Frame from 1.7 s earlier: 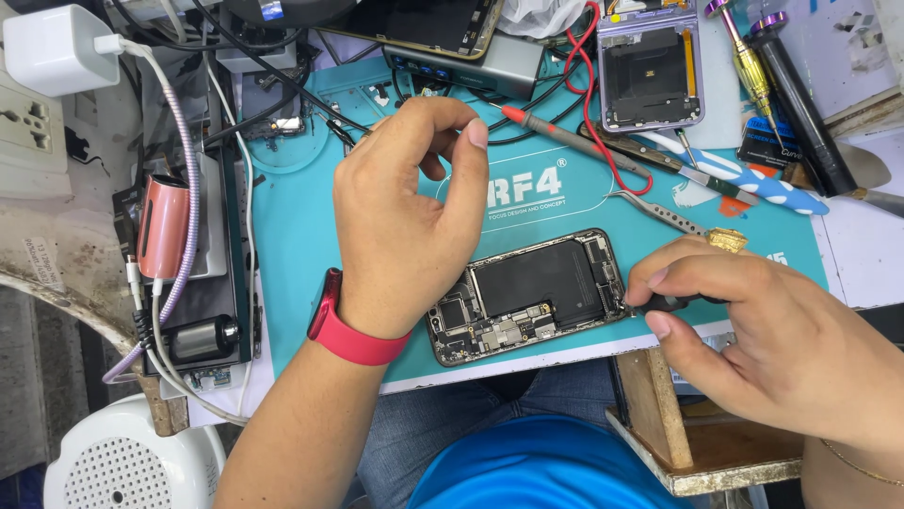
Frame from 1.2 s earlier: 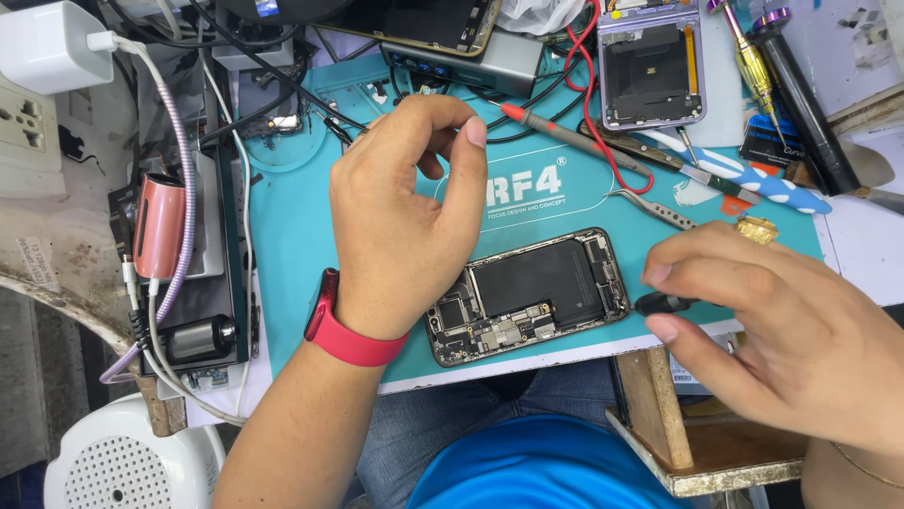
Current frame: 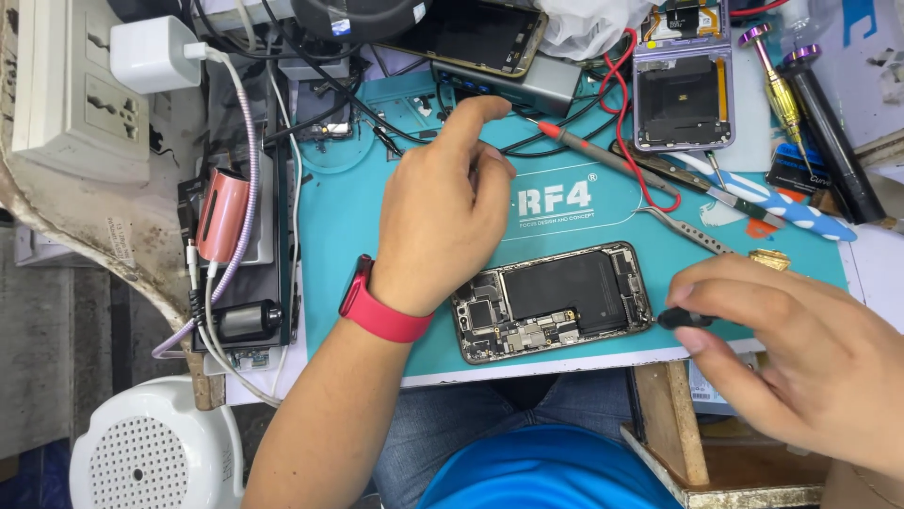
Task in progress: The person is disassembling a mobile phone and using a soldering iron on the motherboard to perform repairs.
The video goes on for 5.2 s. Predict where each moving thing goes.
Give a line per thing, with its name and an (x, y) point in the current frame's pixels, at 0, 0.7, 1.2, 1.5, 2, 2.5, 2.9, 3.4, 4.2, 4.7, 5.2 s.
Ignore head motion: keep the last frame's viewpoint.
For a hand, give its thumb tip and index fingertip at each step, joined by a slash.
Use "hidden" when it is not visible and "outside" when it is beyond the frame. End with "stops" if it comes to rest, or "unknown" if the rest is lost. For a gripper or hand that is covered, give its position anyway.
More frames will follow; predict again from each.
dark gray precision screwdriver: (689, 317) (699, 307) (676, 225) (605, 210) (689, 211) (726, 218) (714, 215) (717, 224) (718, 235) stops
left hand: (481, 164)/(506, 116) (507, 184)/(532, 147) (482, 144)/(497, 111) (476, 143)/(486, 107) (575, 235)/(572, 203) (603, 236)/(592, 220) (602, 230)/(587, 225) (589, 234)/(575, 237) (598, 237)/(582, 238) (604, 239)/(587, 240) (607, 242)/(586, 243)
right hand: (689, 337)/(687, 298) (671, 335)/(687, 282) (696, 240)/(719, 231) (625, 217)/(631, 221) (724, 213)/(744, 205) (766, 222)/(784, 210) (756, 225)/(770, 209) (756, 234)/(771, 218) (760, 240)/(779, 230) (766, 246)/(783, 236) (764, 248)/(779, 235)

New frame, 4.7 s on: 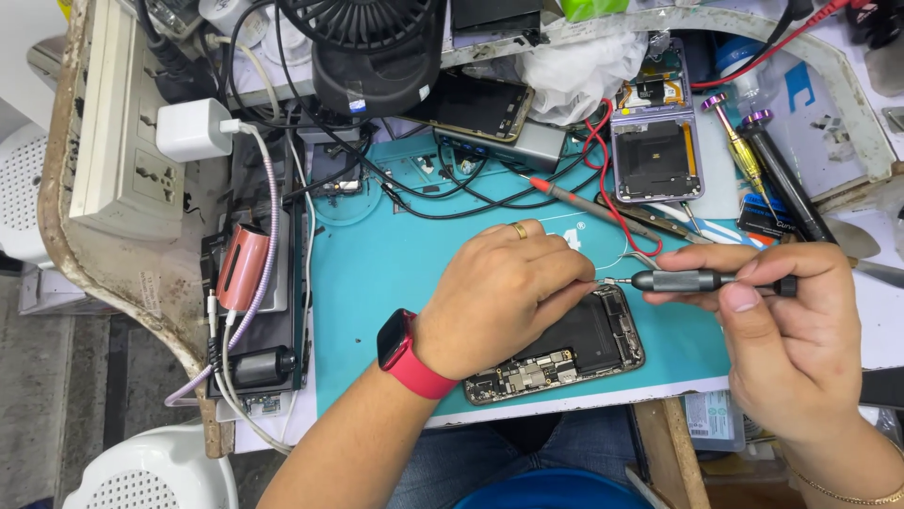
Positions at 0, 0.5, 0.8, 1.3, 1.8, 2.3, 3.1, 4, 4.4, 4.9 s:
dark gray precision screwdriver: (699, 281) (699, 283) (702, 283) (706, 320) (690, 331) (686, 338) (674, 345) stops
left hand: (593, 284)/(578, 286) (596, 288)/(577, 288) (598, 295)/(577, 283) (572, 256)/(565, 252) (565, 250)/(556, 251) (526, 208)/(525, 213) (524, 208)/(524, 218) (484, 204)/(492, 166) (492, 227)/(499, 194) (488, 221)/(497, 195)
right hand: (737, 290)/(751, 281) (736, 292)/(748, 280) (741, 294)/(753, 282) (722, 323)/(730, 271) (693, 334)/(682, 290) (682, 338)/(674, 301) (687, 354)/(663, 318) (697, 357)/(676, 318) (687, 354)/(679, 307) (682, 364)/(666, 318)

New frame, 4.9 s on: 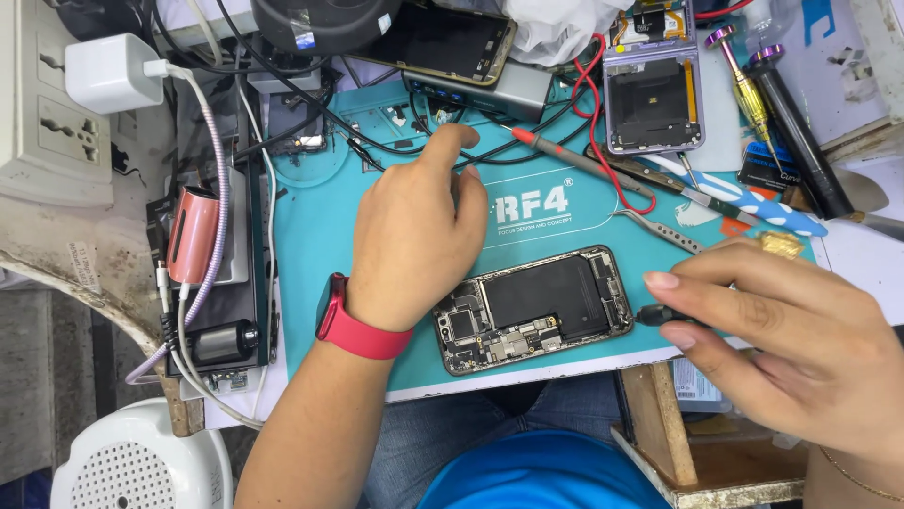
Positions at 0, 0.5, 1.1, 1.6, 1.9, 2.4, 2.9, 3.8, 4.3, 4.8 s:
dark gray precision screwdriver: (664, 315) (661, 313) (695, 281) (598, 228) (595, 210) (601, 218) (634, 209) (694, 218) (688, 223) (680, 226)
left hand: (464, 179)/(474, 149) (476, 189)/(488, 161) (477, 173)/(487, 155) (476, 167)/(479, 145) (466, 156)/(465, 144) (443, 148)/(459, 130) (504, 189)/(518, 166) (567, 235)/(554, 235) stops
right hand: (673, 330)/(657, 282) (661, 332)/(653, 286) (689, 296)/(717, 259) (628, 237)/(630, 236) (621, 213)/(616, 209) (627, 222)/(625, 220) (662, 214)/(665, 206) (728, 224)/(723, 186) (723, 230)/(721, 191) (715, 233)/(713, 195)

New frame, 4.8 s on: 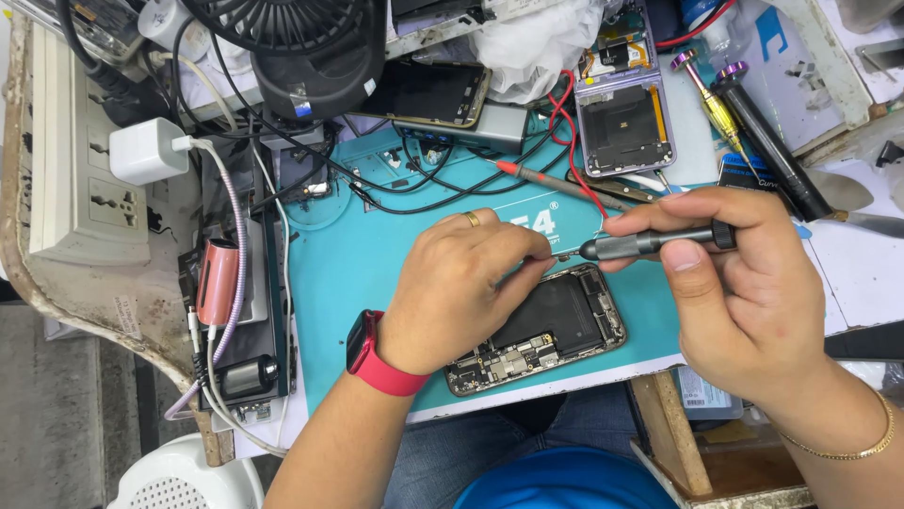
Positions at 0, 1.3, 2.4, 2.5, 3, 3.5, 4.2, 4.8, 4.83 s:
dark gray precision screwdriver: (646, 243) (652, 242) (653, 247) (653, 248) (656, 247) (656, 248) (654, 248) (669, 303) (667, 305)
left hand: (547, 258)/(538, 260) (546, 257)/(535, 259) (550, 261)/(537, 262) (550, 261)/(537, 262) (548, 260)/(539, 262) (546, 258)/(539, 263) (547, 258)/(538, 260) (527, 239)/(530, 219) (528, 238)/(529, 220)
right hand: (676, 249)/(673, 213) (681, 246)/(684, 210) (682, 254)/(687, 212) (682, 254)/(687, 212) (686, 252)/(691, 214) (687, 256)/(691, 214) (682, 256)/(685, 215) (669, 305)/(651, 267) (666, 307)/(649, 273)

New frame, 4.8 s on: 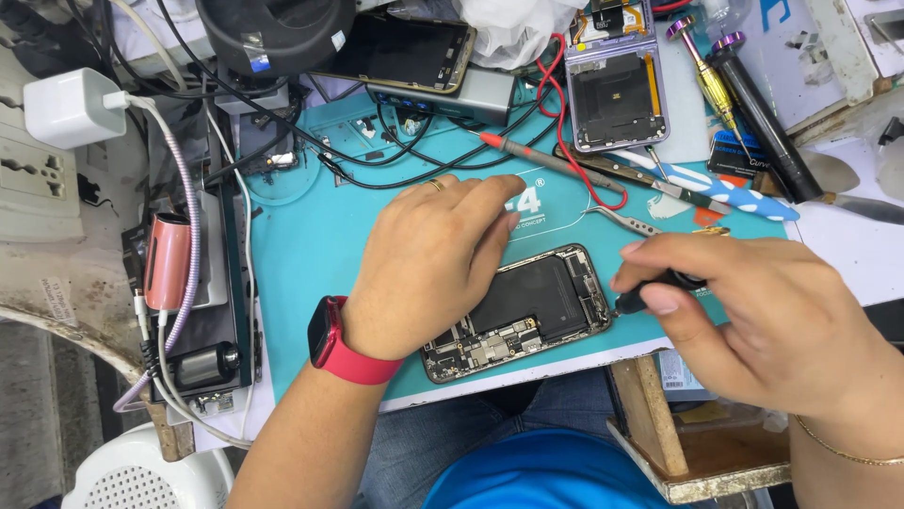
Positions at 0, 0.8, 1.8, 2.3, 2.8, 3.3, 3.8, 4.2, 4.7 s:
dark gray precision screwdriver: (658, 288) (615, 308) (616, 313) (614, 310) (660, 240) (574, 237) (556, 230) (650, 226) (648, 230)
left hand: (512, 216)/(514, 196) (443, 162)/(440, 145) (411, 151)/(411, 138) (426, 195)/(447, 151) (434, 206)/(457, 172) (419, 192)/(450, 150) (432, 179)/(445, 152) (532, 235)/(528, 223) (533, 240)/(523, 229)
right hand: (658, 290)/(640, 254) (643, 312)/(605, 290) (651, 314)/(604, 291) (631, 318)/(591, 282) (677, 240)/(677, 201) (611, 256)/(585, 248) (588, 248)/(570, 244) (700, 229)/(691, 204) (697, 237)/(688, 208)

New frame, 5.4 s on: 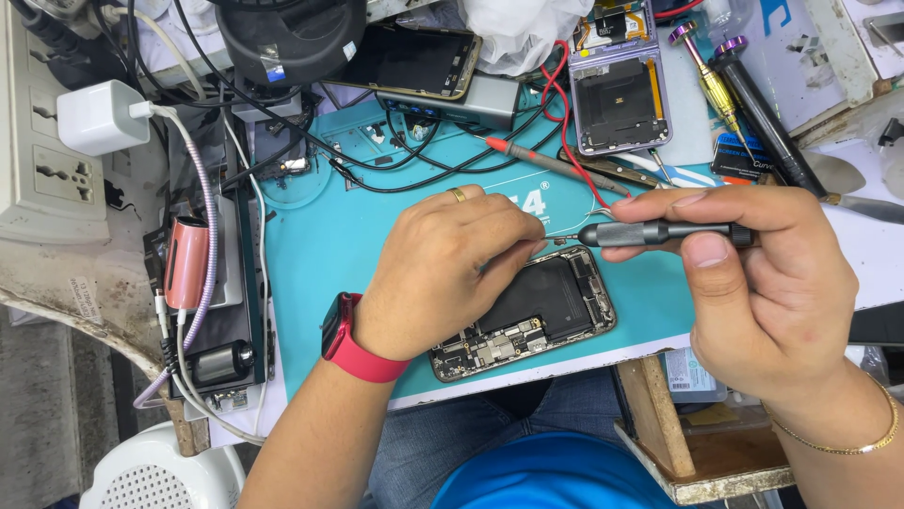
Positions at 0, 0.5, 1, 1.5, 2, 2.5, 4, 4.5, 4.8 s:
dark gray precision screwdriver: (654, 233) (653, 236) (663, 232) (653, 236) (651, 238) (659, 280) (621, 303) (627, 299) (638, 302)
left hand: (541, 239)/(531, 242) (541, 242)/(530, 242) (537, 233)/(528, 242) (537, 238)/(530, 243) (536, 238)/(526, 244) (548, 281)/(581, 278) (317, 162)/(279, 124) (301, 158)/(264, 120) (307, 154)/(269, 119)
right hand: (700, 240)/(691, 212) (699, 241)/(690, 212) (711, 237)/(707, 209) (698, 243)/(689, 215) (695, 242)/(686, 214) (664, 274)/(643, 224) (633, 306)/(608, 271) (644, 297)/(610, 264) (648, 304)/(620, 264)

